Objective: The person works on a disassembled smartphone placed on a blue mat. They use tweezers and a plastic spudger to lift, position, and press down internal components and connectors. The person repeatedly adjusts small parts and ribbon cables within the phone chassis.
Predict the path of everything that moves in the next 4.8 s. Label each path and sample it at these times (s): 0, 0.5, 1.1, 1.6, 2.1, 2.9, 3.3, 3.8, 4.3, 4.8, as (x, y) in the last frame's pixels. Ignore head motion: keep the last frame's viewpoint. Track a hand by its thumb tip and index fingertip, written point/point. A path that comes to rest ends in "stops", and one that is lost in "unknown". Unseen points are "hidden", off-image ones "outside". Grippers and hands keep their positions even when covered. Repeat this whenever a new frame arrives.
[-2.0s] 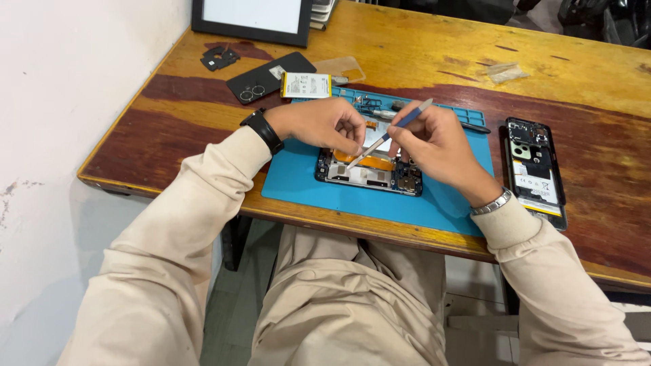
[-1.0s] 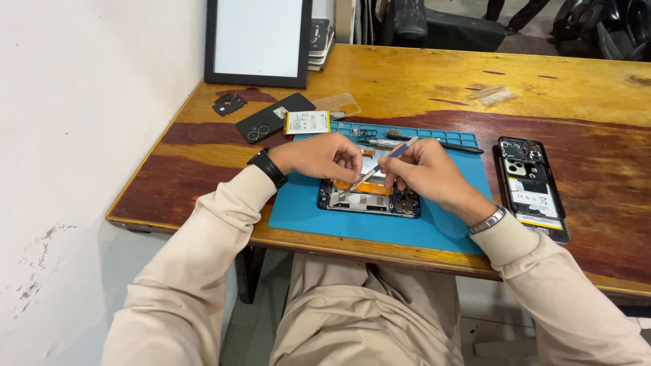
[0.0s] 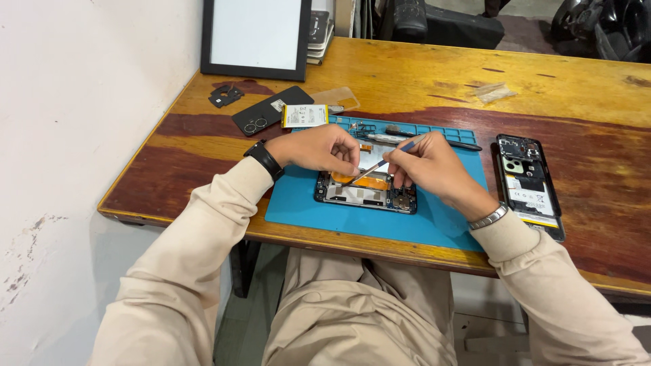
blue-handled metal pry tool: (387, 160) (385, 157) (379, 158) (378, 157) (379, 158) (380, 156) (379, 160) (390, 149) stops
right hand: (387, 153)/(386, 168) (387, 152)/(382, 165) (382, 149)/(375, 160) (380, 149)/(375, 159) (382, 151)/(378, 159) (382, 150)/(378, 154) (380, 150)/(377, 156) (389, 136)/(383, 151) (401, 127)/(393, 151) (394, 131)/(388, 152)

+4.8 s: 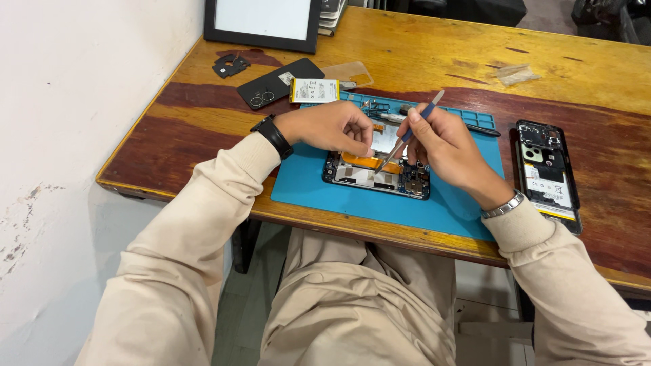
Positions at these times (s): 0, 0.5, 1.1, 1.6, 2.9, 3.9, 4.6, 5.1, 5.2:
blue-handled metal pry tool: (410, 131) (408, 132) (413, 135) (427, 121) (405, 184) stops
left hand: (369, 156)/(362, 156) (368, 154)/(365, 154) (367, 154)/(365, 154) (371, 160)/(373, 161) (360, 173)/(355, 179) (352, 185)/(355, 153) (350, 184)/(359, 155) stops
right hand: (413, 113)/(403, 135) (411, 113)/(403, 134) (415, 115)/(407, 139) (434, 102)/(420, 126) (390, 196)/(385, 184) (387, 201)/(383, 192) (387, 203)/(390, 192) (380, 197)/(391, 193) (381, 197)/(390, 192)

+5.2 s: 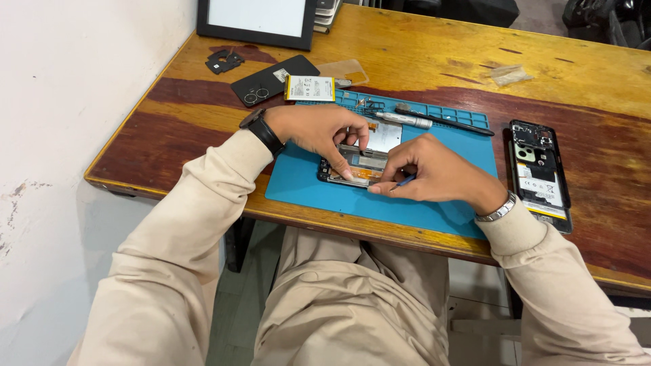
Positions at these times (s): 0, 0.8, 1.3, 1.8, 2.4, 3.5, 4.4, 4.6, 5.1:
blue-handled metal pry tool: (406, 181) (407, 174) (410, 171) (433, 148) (456, 126) (447, 117) (421, 157) (416, 167) (413, 173)
open phone chassis with orange ribbon cable: (369, 172) (369, 172) (373, 175) (386, 145) (398, 136) (382, 142) (371, 171) stops
left hand: (346, 181)/(357, 151) (347, 182)/(362, 149) (352, 184)/(359, 153) (365, 174)/(380, 135) (366, 135)/(387, 128) (367, 162)/(374, 126) (354, 191)/(361, 173) (355, 193)/(361, 178) (359, 195)/(363, 182)
right hand: (377, 195)/(387, 191) (380, 197)/(380, 170) (390, 202)/(392, 155) (396, 160)/(408, 147) (420, 119)/(418, 112) (424, 119)/(427, 129) (397, 187)/(400, 180) (399, 199)/(397, 190) (392, 190)/(393, 181)

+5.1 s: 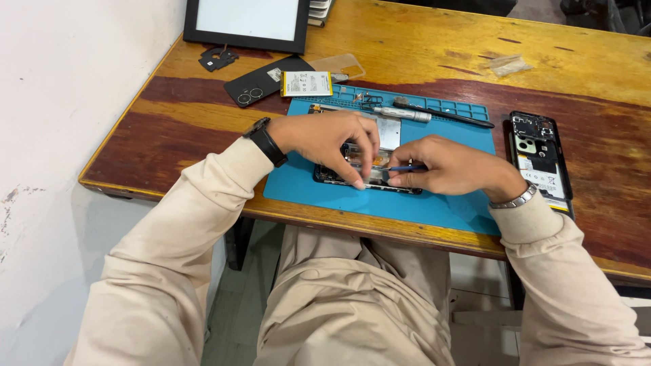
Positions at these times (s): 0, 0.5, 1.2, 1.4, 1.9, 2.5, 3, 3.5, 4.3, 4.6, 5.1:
blue-handled metal pry tool: (411, 169) (407, 152) (421, 146) (438, 111) (424, 130) (427, 126) (421, 130) stops
left hand: (357, 192)/(361, 180) (363, 190)/(368, 175) (391, 180)/(384, 168) (389, 175)/(383, 165) (394, 177)/(385, 165) (390, 171)/(386, 162) (393, 168)/(386, 158) (395, 169)/(384, 160) (388, 171)/(379, 158) stops
right hand: (390, 187)/(391, 178) (389, 162)/(393, 159) (404, 162)/(405, 162) (438, 98)/(425, 115) (418, 119)/(416, 126) (420, 120)/(416, 129) (417, 122)/(413, 131) (417, 120)/(414, 127) (417, 121)/(416, 126) (411, 128)/(409, 131) (414, 121)/(411, 129)

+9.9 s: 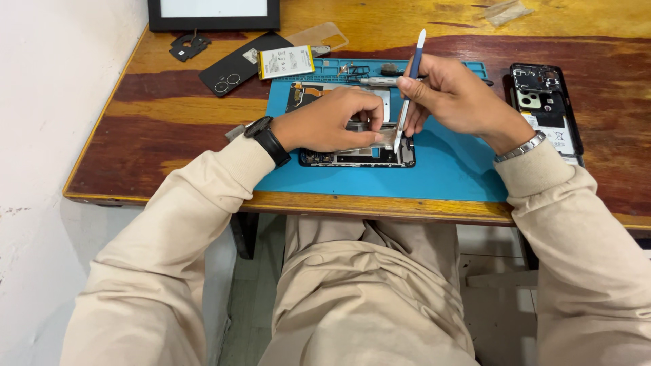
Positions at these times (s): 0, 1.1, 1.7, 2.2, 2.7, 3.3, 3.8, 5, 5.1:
right hand: (401, 83)/(403, 94) (417, 80)/(408, 90) (411, 76)/(405, 85) (407, 80)/(403, 89) (409, 79)/(406, 88) (409, 81)/(406, 90) stops

